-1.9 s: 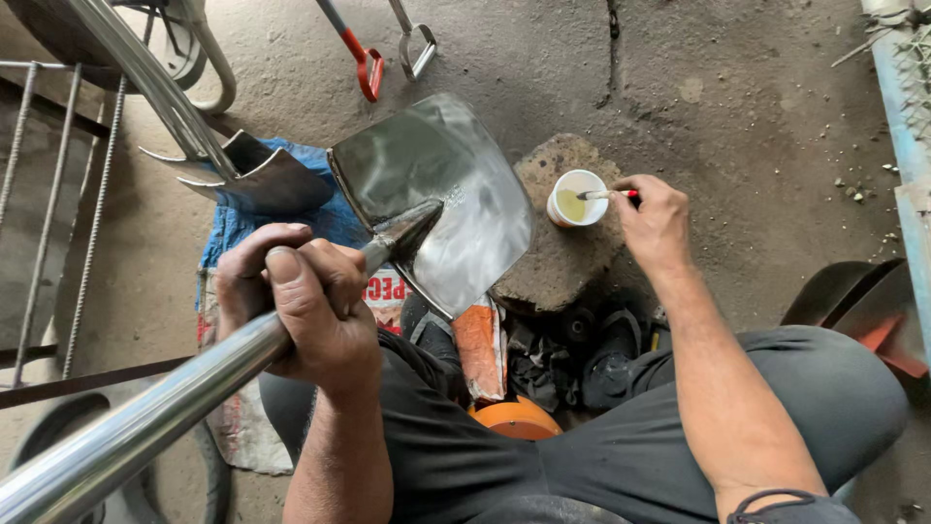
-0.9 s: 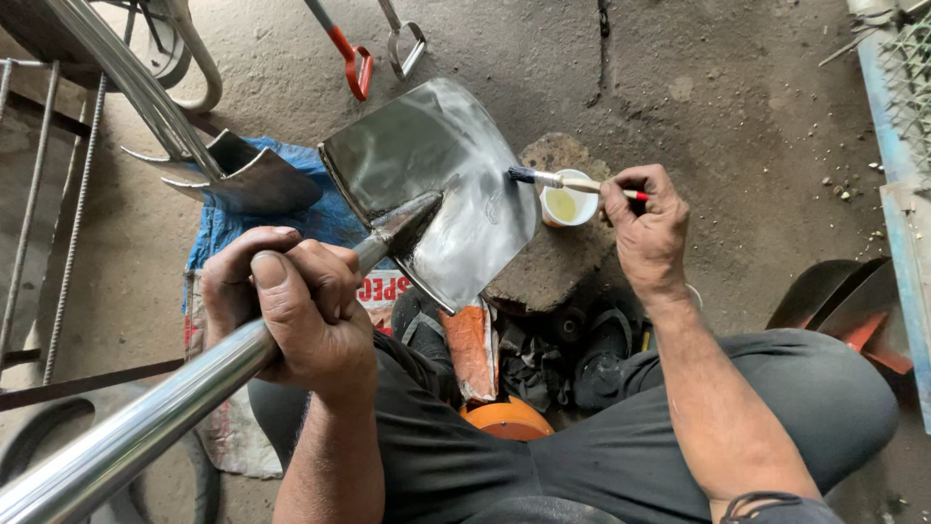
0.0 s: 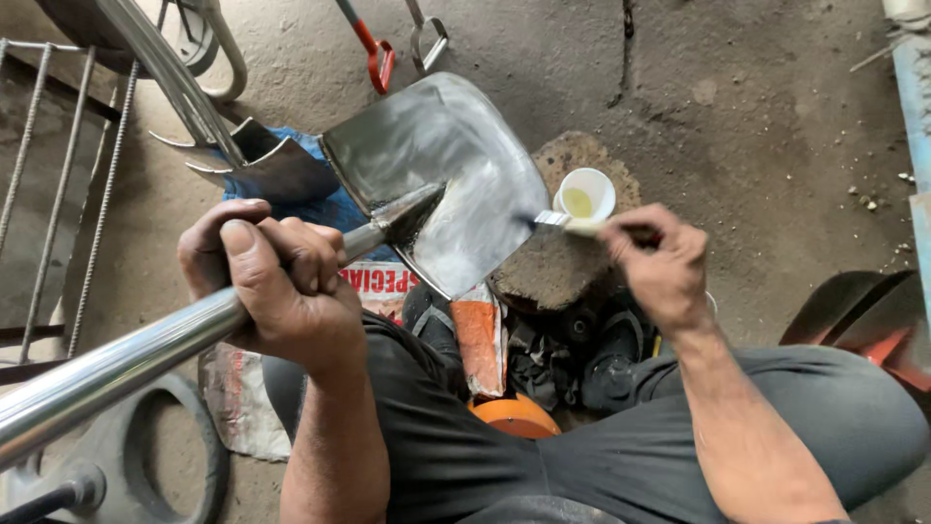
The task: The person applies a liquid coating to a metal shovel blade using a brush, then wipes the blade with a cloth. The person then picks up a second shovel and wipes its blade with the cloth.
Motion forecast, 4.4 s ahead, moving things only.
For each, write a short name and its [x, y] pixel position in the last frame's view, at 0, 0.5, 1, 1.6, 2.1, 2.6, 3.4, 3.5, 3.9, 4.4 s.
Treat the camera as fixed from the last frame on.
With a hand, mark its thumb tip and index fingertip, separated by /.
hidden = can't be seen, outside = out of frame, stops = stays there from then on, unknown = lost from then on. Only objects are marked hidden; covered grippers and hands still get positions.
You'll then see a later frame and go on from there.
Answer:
shiny steel shovel: [375, 231] [379, 240] [375, 242] [402, 254] [426, 257] [431, 259] [456, 276] [459, 275] stops
small paintbrush with red-tipped handle: [579, 226] [569, 257] [589, 228] [543, 253] [591, 194] [567, 195] [521, 213] [506, 229] [555, 169] [525, 203]
left hand: [231, 237]/[259, 229] [216, 237]/[247, 233] [200, 241]/[231, 236] [234, 240]/[267, 237] [262, 240]/[291, 236] [271, 247]/[302, 242] [336, 250]/[358, 242] [337, 252]/[359, 243] [351, 264]/[372, 251] [361, 262]/[378, 249]
right hand: [599, 245]/[599, 240] [599, 254]/[604, 250] [616, 237]/[619, 238] [582, 245]/[581, 245] [618, 194]/[616, 191] [591, 203]/[591, 200] [558, 207]/[555, 208] [553, 211]/[550, 211] [563, 188]/[558, 186] [567, 202]/[565, 197]

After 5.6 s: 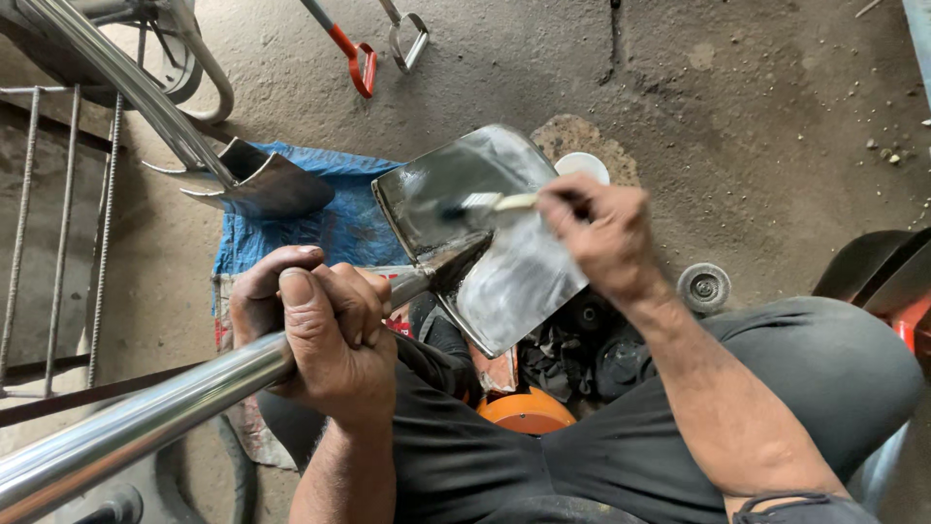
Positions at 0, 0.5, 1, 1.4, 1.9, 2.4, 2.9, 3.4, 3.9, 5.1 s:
shiny steel shovel: [419, 278] [419, 279] [427, 273] [438, 277] [438, 275] [436, 275] [405, 276] [406, 271] [392, 279] [348, 270]
small paintbrush with red-tipped handle: [512, 202] [573, 151] [526, 198] [506, 165] [480, 203] [509, 161] [547, 201] [586, 152] [578, 156] [596, 215]
left hand: [292, 283]/[313, 263] [283, 295]/[305, 275] [295, 285]/[313, 265] [313, 284]/[336, 268] [312, 293]/[337, 268] [313, 304]/[335, 279] [238, 297]/[267, 280] [218, 295]/[248, 275] [176, 289]/[213, 269] [123, 284]/[160, 272]
right hand: [542, 202]/[538, 201] [597, 147]/[598, 149] [549, 200]/[546, 198] [540, 178]/[537, 168] [525, 198]/[523, 194] [545, 170]/[544, 167] [591, 179]/[586, 176] [610, 157]/[607, 150] [621, 154]/[614, 142] [644, 204]/[633, 195]

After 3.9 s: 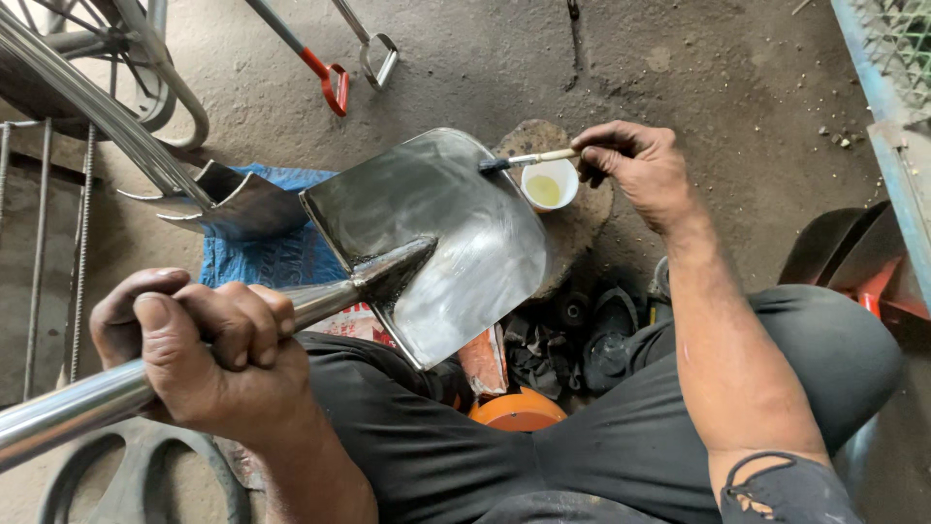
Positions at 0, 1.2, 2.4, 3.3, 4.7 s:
shiny steel shovel: [358, 288] [316, 283] [304, 269] [323, 274] [327, 267]
small paintbrush with red-tipped handle: [544, 157] [566, 213] [507, 252] [466, 259] [455, 268]
left hand: [135, 311]/[175, 290] [85, 312]/[124, 297] [158, 318]/[182, 291] [174, 321]/[200, 297] [192, 326]/[219, 297]
right hand: [585, 152]/[577, 141] [610, 199]/[599, 191] [539, 262]/[534, 253] [507, 259]/[506, 248] [503, 263]/[499, 255]

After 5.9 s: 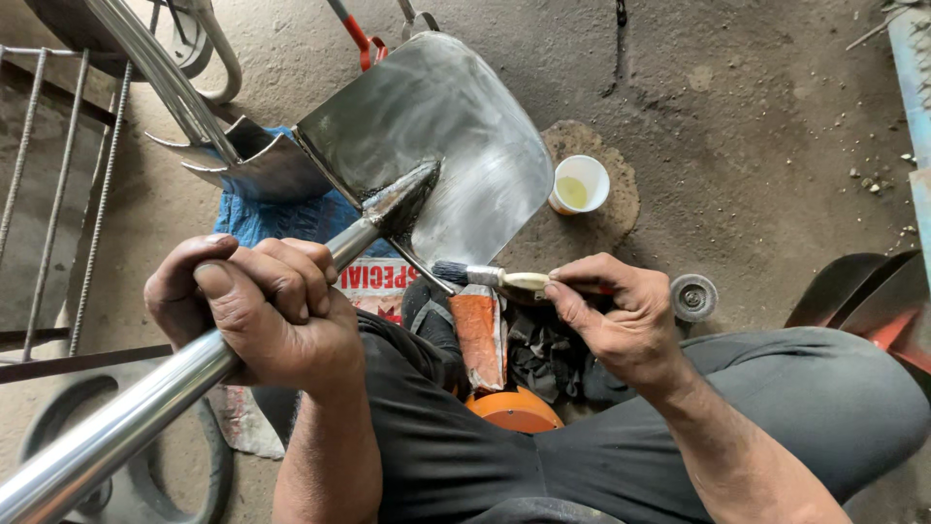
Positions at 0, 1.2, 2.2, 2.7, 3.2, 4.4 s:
shiny steel shovel: [370, 226] [385, 233] [391, 228] [400, 232] [414, 237] [432, 241]
small paintbrush with red-tipped handle: [521, 281] [623, 215] [562, 218] [581, 184] [589, 173] [555, 160]
left hand: [205, 279]/[224, 256] [175, 274]/[206, 256] [207, 289]/[233, 265] [230, 288]/[251, 266] [241, 290]/[259, 265] [266, 294]/[288, 276]
right hand: [557, 295]/[556, 286] [617, 215]/[619, 209] [576, 237]/[577, 241] [603, 196]/[599, 202] [610, 184]/[605, 182] [579, 176]/[576, 177]

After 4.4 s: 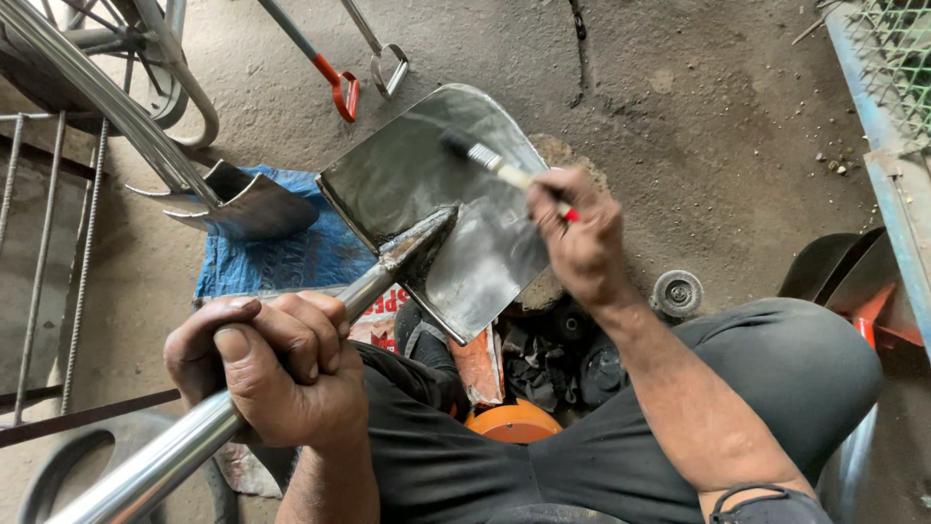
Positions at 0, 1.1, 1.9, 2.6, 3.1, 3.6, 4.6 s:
shiny steel shovel: [388, 268] [395, 276] [390, 272] [389, 273] [383, 271] [352, 273] [350, 282]
small paintbrush with red-tipped handle: [512, 175] [514, 195] [551, 192] [579, 165] [519, 216] [540, 216] [535, 217]
left hand: [228, 337]/[251, 317] [264, 336]/[287, 309] [267, 326]/[286, 298] [249, 325]/[271, 304] [244, 328]/[263, 307] [186, 332]/[211, 313] [208, 312]/[233, 297]
right hand: [537, 188]/[534, 189] [540, 199]/[537, 202] [576, 184]/[572, 185] [595, 168]/[599, 172] [554, 213]/[554, 214] [558, 222]/[561, 217] [550, 224]/[551, 216]

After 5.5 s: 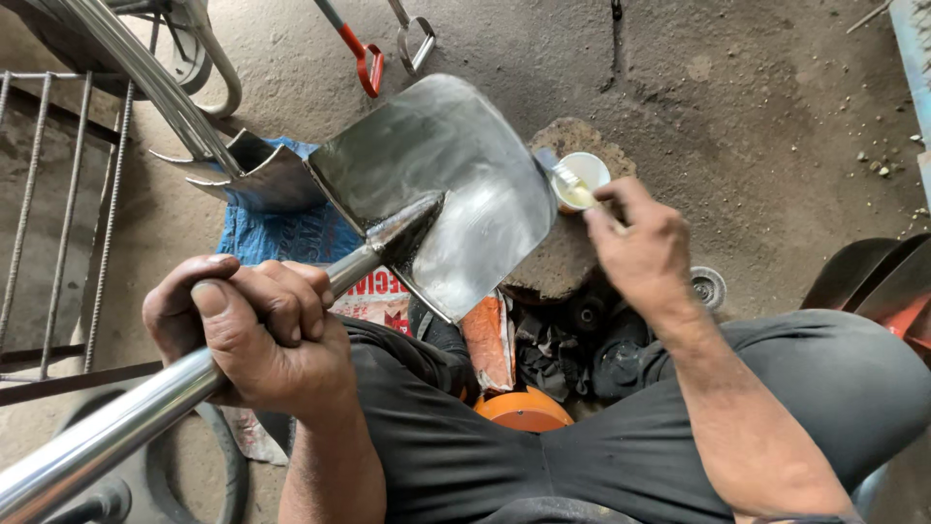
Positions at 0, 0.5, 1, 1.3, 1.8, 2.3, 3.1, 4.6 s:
shiny steel shovel: [372, 253] [393, 263] [407, 267] [414, 275] [407, 277] [401, 283] [427, 293] [360, 276]
small paintbrush with red-tipped handle: [579, 192] [557, 195] [539, 193] [562, 175] [560, 193] [509, 238] [515, 205] [508, 300]
left hand: [200, 297]/[226, 276] [246, 302]/[270, 280] [273, 298]/[297, 277] [280, 303]/[303, 282] [264, 300]/[287, 280] [232, 300]/[257, 291] [277, 331]/[299, 307] [234, 294]/[256, 275]
right hand: [589, 214]/[596, 205] [574, 215]/[579, 200] [557, 216]/[551, 206] [564, 182]/[570, 177] [573, 210]/[577, 194] [527, 253]/[525, 243] [517, 224]/[523, 218] [536, 307]/[528, 295]

